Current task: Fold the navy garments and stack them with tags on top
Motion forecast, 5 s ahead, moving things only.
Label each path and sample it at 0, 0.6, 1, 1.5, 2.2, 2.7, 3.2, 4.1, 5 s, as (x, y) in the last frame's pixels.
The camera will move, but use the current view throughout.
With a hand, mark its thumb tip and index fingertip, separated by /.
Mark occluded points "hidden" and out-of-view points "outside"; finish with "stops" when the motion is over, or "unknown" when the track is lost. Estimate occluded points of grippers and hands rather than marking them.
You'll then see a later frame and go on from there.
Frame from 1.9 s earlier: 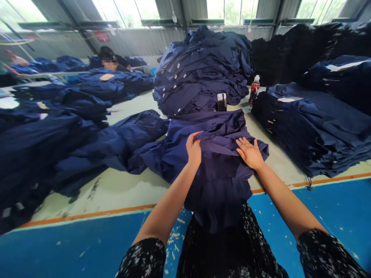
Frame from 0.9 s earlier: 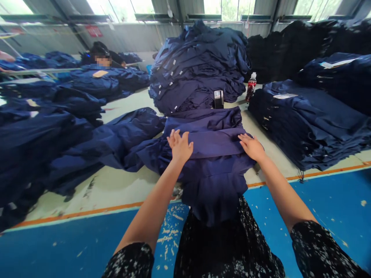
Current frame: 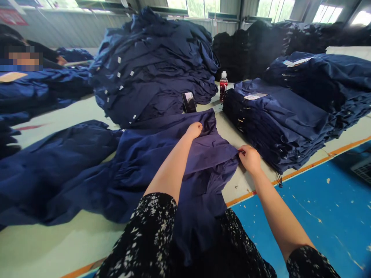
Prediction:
navy hooded jacket with hang tags: (188, 166) (188, 166) (196, 168) (198, 166) (195, 165) (185, 162) (183, 169) (187, 168) (188, 171)
left hand: (202, 128)/(204, 129) (207, 130)/(205, 131) (223, 126)/(220, 128) (224, 126)/(216, 129) (218, 124)/(217, 128) (202, 170)/(200, 167) (198, 183)/(199, 177) (127, 168)/(120, 166) (134, 162)/(134, 159)
right hand: (241, 153)/(237, 152) (250, 152)/(247, 148) (251, 151)/(248, 147) (246, 152)/(247, 154) (250, 154)/(248, 149) (232, 153)/(228, 153) (237, 159)/(230, 157) (225, 127)/(222, 128) (217, 146)/(218, 137)

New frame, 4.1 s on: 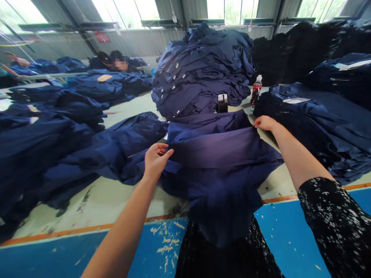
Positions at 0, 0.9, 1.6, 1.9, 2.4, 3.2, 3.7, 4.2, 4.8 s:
navy hooded jacket with hang tags: (217, 161) (218, 163) (219, 167) (217, 166) (220, 166) (220, 170) (223, 165) stops
left hand: (175, 150)/(170, 147) (179, 147)/(179, 144) (208, 161)/(203, 149) (188, 151)/(185, 142) (126, 162)/(98, 155) (199, 133)/(201, 124) (179, 170)/(171, 162) (160, 173)/(163, 173) (152, 176)/(151, 170)
right hand: (255, 128)/(253, 128) (247, 145)/(248, 137) (228, 156)/(230, 144) (219, 152)/(220, 143) (204, 165)/(203, 155) (230, 120)/(224, 115) (204, 163)/(200, 155) (209, 150)/(212, 152) (209, 152)/(212, 150)

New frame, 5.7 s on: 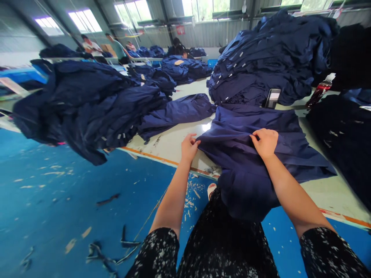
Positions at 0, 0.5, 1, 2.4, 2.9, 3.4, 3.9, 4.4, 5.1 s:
navy hooded jacket with hang tags: (255, 154) (255, 155) (259, 154) (252, 153) (252, 153) (252, 155) (252, 154) (250, 154) (247, 153)
left hand: (199, 142)/(197, 136) (201, 144)/(199, 137) (193, 144)/(195, 143) (192, 147)/(194, 146) (191, 147)/(194, 145) (189, 147)/(192, 146) (191, 144)/(193, 142) (191, 142)/(192, 142) (208, 119)/(209, 121)
right hand: (251, 135)/(252, 137) (252, 134)/(253, 136) (244, 146)/(245, 147) (209, 120)/(212, 117) (212, 118)/(215, 117) (212, 121)/(213, 117) (232, 122)/(232, 121) (276, 139)/(277, 140) (282, 140)/(284, 145)

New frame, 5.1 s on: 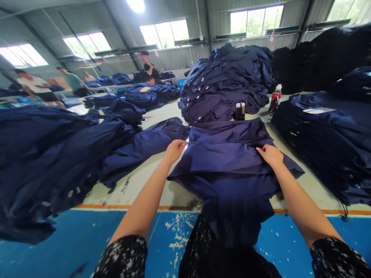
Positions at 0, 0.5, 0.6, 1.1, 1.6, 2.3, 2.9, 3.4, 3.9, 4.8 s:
navy hooded jacket with hang tags: (231, 170) (228, 167) (229, 168) (230, 167) (231, 167) (231, 167) (231, 171) (231, 171) (231, 157) (230, 157)
left hand: (185, 145)/(186, 145) (196, 140)/(191, 143) (196, 141)/(192, 144) (213, 157)/(214, 150) (212, 158)/(211, 149) (214, 161)/(214, 151) (222, 220)/(235, 198) (222, 217)/(233, 223) (212, 163)/(212, 165) (227, 168)/(229, 169)
right hand: (258, 149)/(262, 152) (263, 143)/(263, 144) (263, 144)/(264, 144) (244, 156)/(240, 148) (247, 160)/(242, 152) (245, 164)/(240, 153) (255, 214)/(239, 193) (256, 214)/(246, 218) (254, 156)/(254, 157) (237, 176)/(235, 177)

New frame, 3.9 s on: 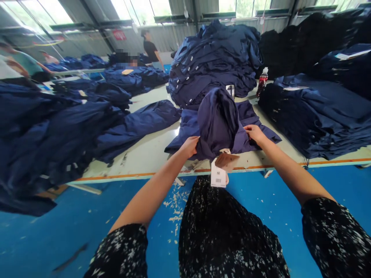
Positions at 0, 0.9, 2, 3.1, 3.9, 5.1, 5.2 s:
left hand: (203, 136)/(203, 138) (216, 138)/(218, 139) (220, 151)/(220, 152) (222, 150)/(227, 149) (211, 125)/(208, 123) (203, 133)/(198, 127) (200, 136)/(196, 128)
right hand: (240, 130)/(240, 131) (225, 144)/(224, 146) (225, 151)/(228, 152) (227, 146)/(222, 141) (225, 123)/(227, 121) (243, 134)/(243, 126) (245, 131)/(245, 124)

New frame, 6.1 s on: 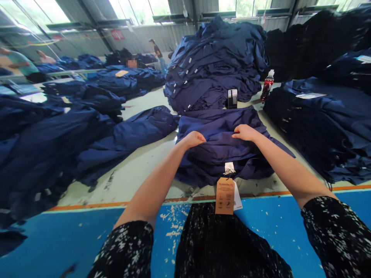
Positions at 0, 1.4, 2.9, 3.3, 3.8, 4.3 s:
navy hooded jacket with hang tags: (221, 145) (223, 144) (225, 145) (224, 145) (225, 146) (223, 155)
left hand: (210, 141)/(203, 143) (217, 147)/(218, 139) (221, 163)/(227, 155) (222, 147)/(221, 135) (216, 146)/(215, 136) (211, 157)/(211, 145)
right hand: (230, 135)/(236, 137) (231, 149)/(228, 139) (235, 161)/(229, 151) (226, 146)/(224, 136) (227, 145)/(224, 137) (225, 154)/(222, 144)

